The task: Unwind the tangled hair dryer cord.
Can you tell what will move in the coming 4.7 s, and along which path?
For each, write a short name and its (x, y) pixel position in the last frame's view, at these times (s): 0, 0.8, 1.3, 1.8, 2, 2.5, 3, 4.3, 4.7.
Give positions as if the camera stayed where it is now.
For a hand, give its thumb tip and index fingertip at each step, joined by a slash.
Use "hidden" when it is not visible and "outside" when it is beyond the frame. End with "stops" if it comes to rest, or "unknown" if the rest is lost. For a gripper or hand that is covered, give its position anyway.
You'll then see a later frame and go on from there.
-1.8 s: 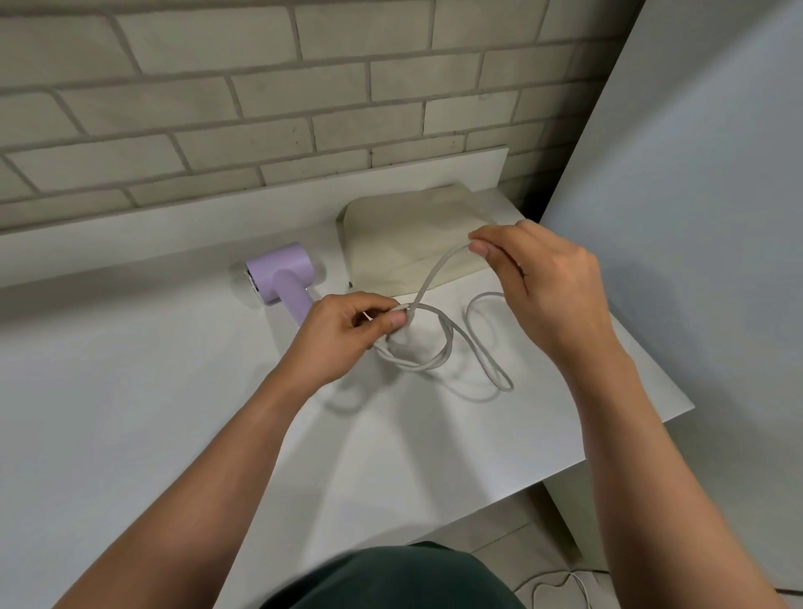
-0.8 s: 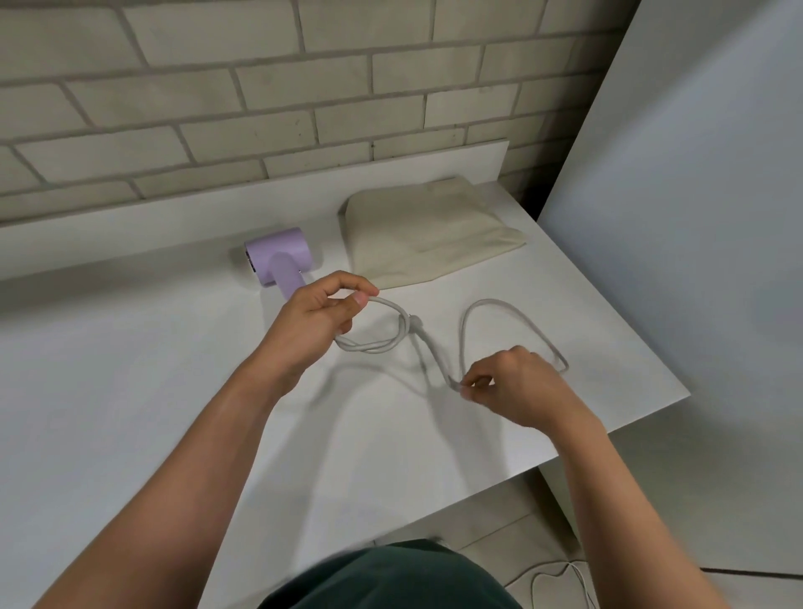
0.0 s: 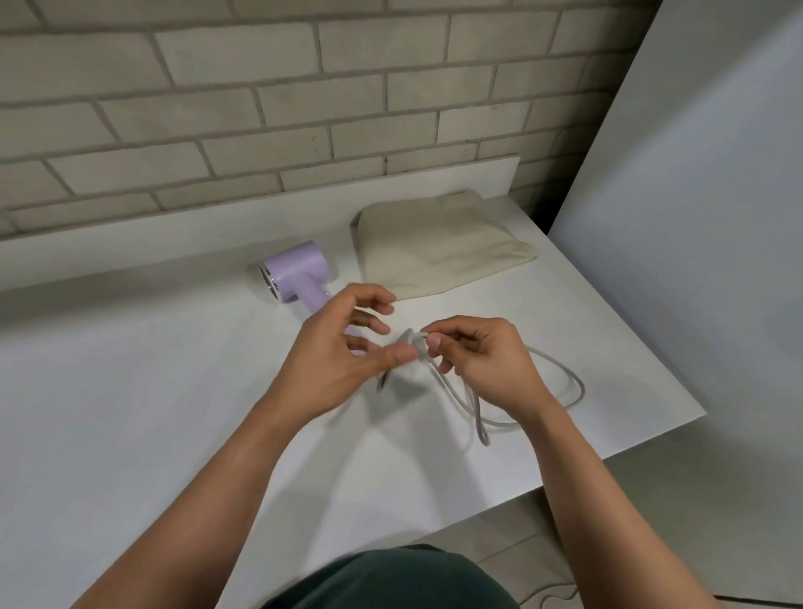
grey hair dryer cord with plug: (452, 374) (438, 373) (418, 360) (400, 340) (398, 345) (377, 338) (384, 346) (380, 331) (389, 343)
left hand: (407, 342)/(395, 310) (391, 353)/(402, 339) (362, 317)/(379, 293) (339, 264)/(348, 261) (348, 314)/(381, 271) (301, 250)/(297, 258) (359, 309)/(371, 301) (276, 254)/(285, 256) (348, 329)/(363, 307)
right hand: (434, 337)/(423, 336) (418, 348)/(417, 295) (397, 327)/(393, 319) (397, 319)/(382, 322) (393, 320)/(382, 328) (384, 321)/(374, 313) (389, 317)/(381, 313) (411, 328)/(398, 326) (404, 329)/(390, 319)

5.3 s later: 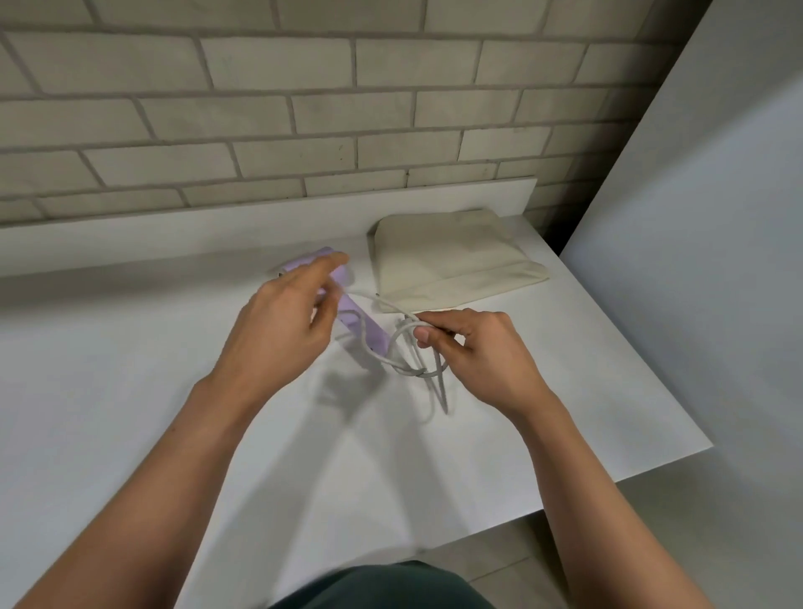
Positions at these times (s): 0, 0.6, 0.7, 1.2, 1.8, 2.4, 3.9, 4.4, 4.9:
grey hair dryer cord with plug: (406, 344) (397, 340) (392, 341) (407, 352) (389, 346) (398, 349) (369, 366) (371, 374) (371, 389)
left hand: (334, 290)/(351, 262) (354, 260)/(368, 267) (329, 263)/(345, 269) (391, 319)/(407, 304) (331, 270)/(338, 252) (378, 274)/(378, 273) (359, 336)/(366, 346) (342, 339)/(392, 323) (391, 373)/(420, 349)
right hand: (424, 327)/(413, 335) (424, 320)/(414, 319) (428, 319)/(416, 318) (426, 332)/(411, 321) (438, 318)/(427, 330) (436, 324)/(423, 324) (449, 331)/(438, 324) (446, 336)/(432, 332) (433, 334)/(418, 333)

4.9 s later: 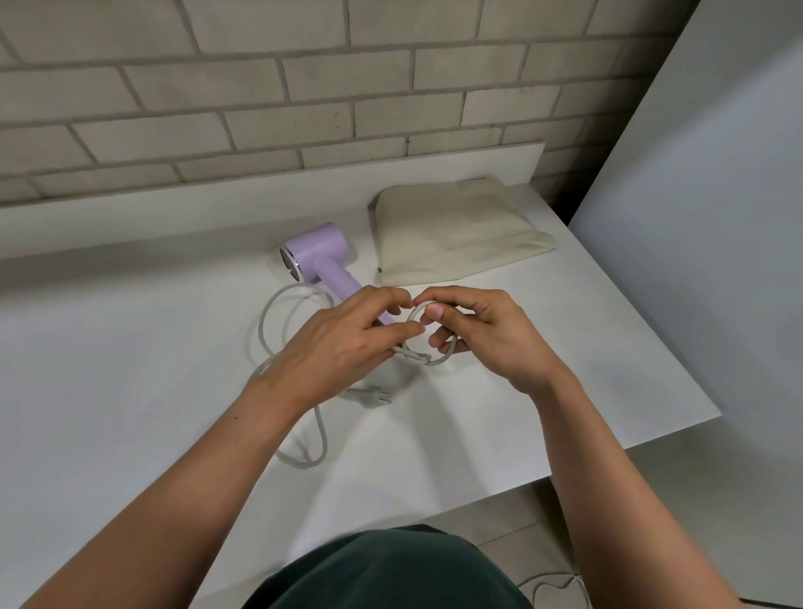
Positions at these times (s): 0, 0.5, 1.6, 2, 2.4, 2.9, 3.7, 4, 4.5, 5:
grey hair dryer cord with plug: (370, 360) (367, 344) (364, 341) (368, 334) (370, 327) (394, 322) (407, 326) (402, 330) (405, 328) (404, 337)
left hand: (391, 345)/(419, 320) (411, 323)/(405, 308) (380, 297)/(401, 291) (381, 299)/(393, 302) (389, 282)/(401, 289) (401, 295)/(410, 303) (400, 317)/(405, 318) (402, 308)/(409, 307) (398, 324)/(406, 321) (404, 317)/(412, 316)
right hand: (432, 304)/(417, 303) (421, 338)/(414, 310) (424, 307)/(417, 283) (454, 296)/(444, 276) (432, 285)/(424, 275) (489, 262)/(486, 255) (515, 239)/(508, 233) (454, 297)/(435, 263) (460, 257)/(457, 250) (467, 293)/(449, 240)

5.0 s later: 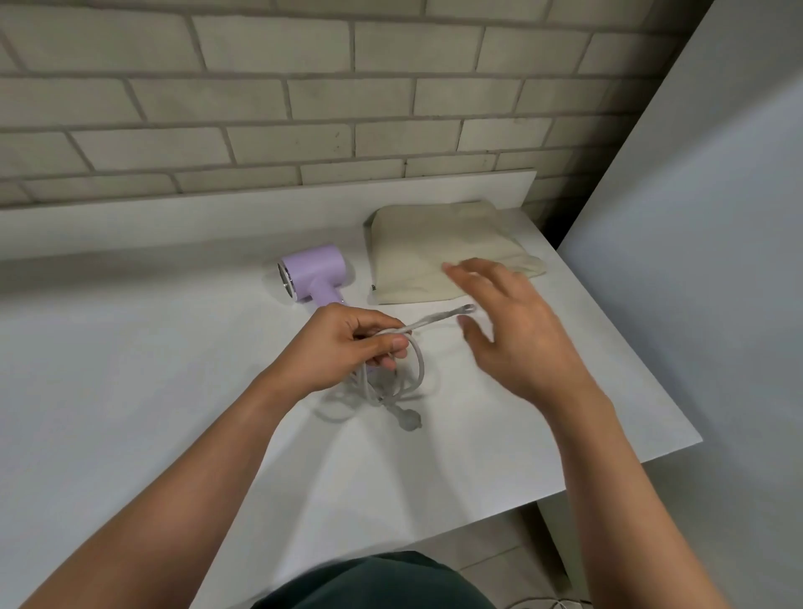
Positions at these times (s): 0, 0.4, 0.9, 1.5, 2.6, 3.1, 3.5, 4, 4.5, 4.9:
grey hair dryer cord with plug: (399, 358) (396, 358) (411, 348) (412, 355) (411, 355) (402, 362) (412, 354) (411, 359) (415, 355) (444, 360)
left hand: (400, 338)/(408, 337) (404, 338)/(412, 329) (408, 341)/(415, 338) (404, 344)/(405, 337) (381, 328)/(388, 322) (392, 317)/(397, 317) (388, 334)/(395, 331) (398, 331)/(403, 335) (406, 352)/(401, 339) (401, 328)/(401, 331)
right hand: (463, 316)/(447, 264) (427, 315)/(417, 317) (482, 265)/(471, 262) (459, 277)/(455, 267) (493, 239)/(487, 230) (436, 310)/(411, 268) (471, 248)/(460, 241) (417, 316)/(395, 286) (474, 261)/(462, 255) (542, 256)/(531, 253)

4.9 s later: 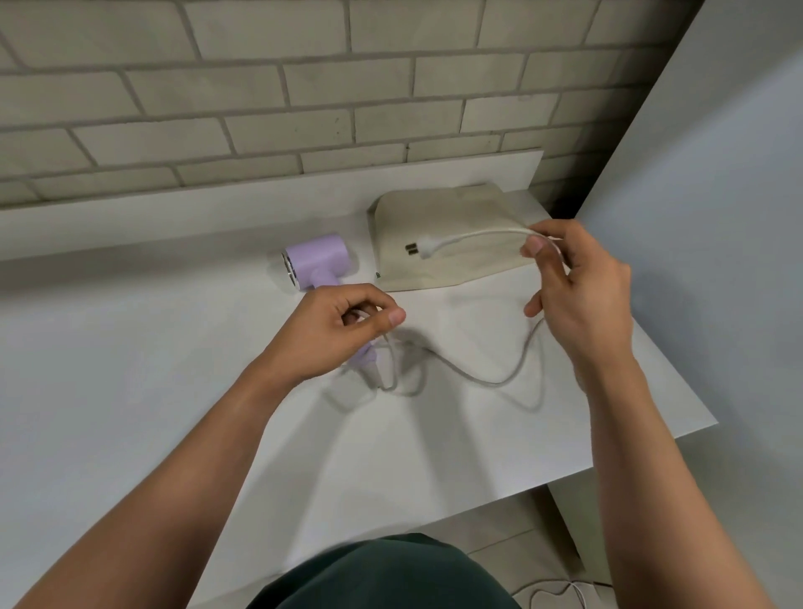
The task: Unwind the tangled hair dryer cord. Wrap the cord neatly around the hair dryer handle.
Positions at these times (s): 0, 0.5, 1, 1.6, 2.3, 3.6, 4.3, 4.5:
purple hair dryer: (321, 272) (321, 272) (321, 272) (321, 272) (321, 272) (322, 284) (277, 307) (262, 294)
grey hair dryer cord with plug: (445, 345) (510, 369) (527, 359) (526, 357) (523, 370) (493, 353) (477, 344) (470, 352)
left hand: (402, 313)/(402, 317) (458, 373)/(483, 375) (482, 421)/(499, 427) (472, 390)/(466, 318) (443, 429)/(432, 434) (302, 326)/(348, 310) (320, 328)/(355, 311) (311, 335)/(337, 309)
right hand: (545, 237)/(534, 233) (555, 328)/(537, 319) (469, 346)/(455, 280) (484, 279)/(478, 279) (559, 357)/(535, 341) (386, 376)/(396, 371) (381, 311)/(379, 300) (361, 315)/(354, 295)

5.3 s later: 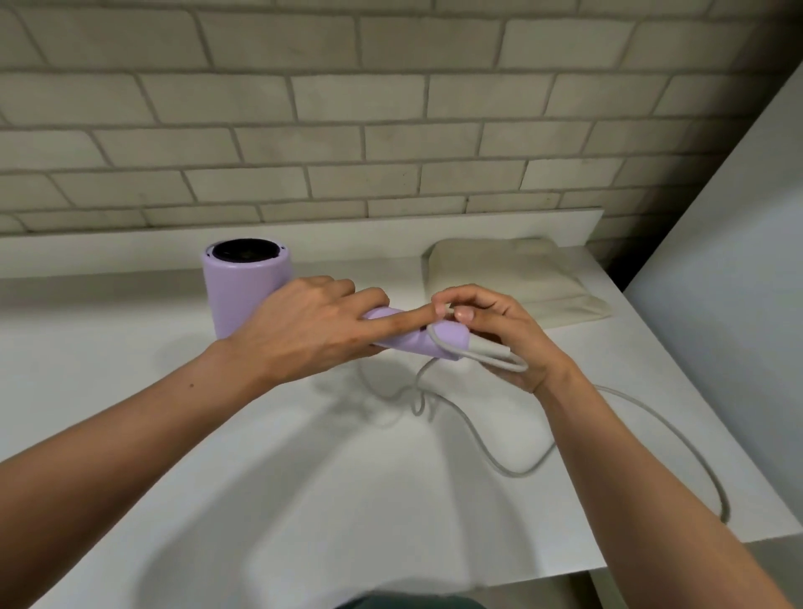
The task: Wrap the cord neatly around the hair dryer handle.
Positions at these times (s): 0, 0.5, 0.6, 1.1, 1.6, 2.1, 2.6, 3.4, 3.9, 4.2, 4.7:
purple hair dryer: (307, 314) (272, 311) (285, 321) (321, 331) (320, 322) (291, 301) (293, 328) (308, 332) (328, 330) (347, 317) (376, 341)
grey hair dryer cord with plug: (527, 414) (538, 416) (535, 419) (526, 417) (525, 413) (531, 420) (535, 392) (550, 381) (572, 397) (574, 397) (585, 403)
left hand: (378, 325)/(432, 301) (351, 324)/(385, 284) (365, 335)/(402, 299) (369, 360)/(412, 325) (380, 339)/(437, 295) (358, 316)/(394, 270) (366, 338)/(402, 307) (399, 373)/(383, 331) (418, 372)/(387, 341) (434, 349)/(420, 297) (369, 316)/(352, 301)
right hand: (450, 313)/(437, 308) (407, 347)/(415, 358) (420, 317)/(420, 326) (441, 328)/(439, 323) (450, 332)/(444, 325) (418, 357)/(401, 341) (428, 331)/(414, 326) (435, 350)/(416, 332) (409, 382)/(413, 324) (439, 367)/(439, 324) (448, 393)/(454, 344)

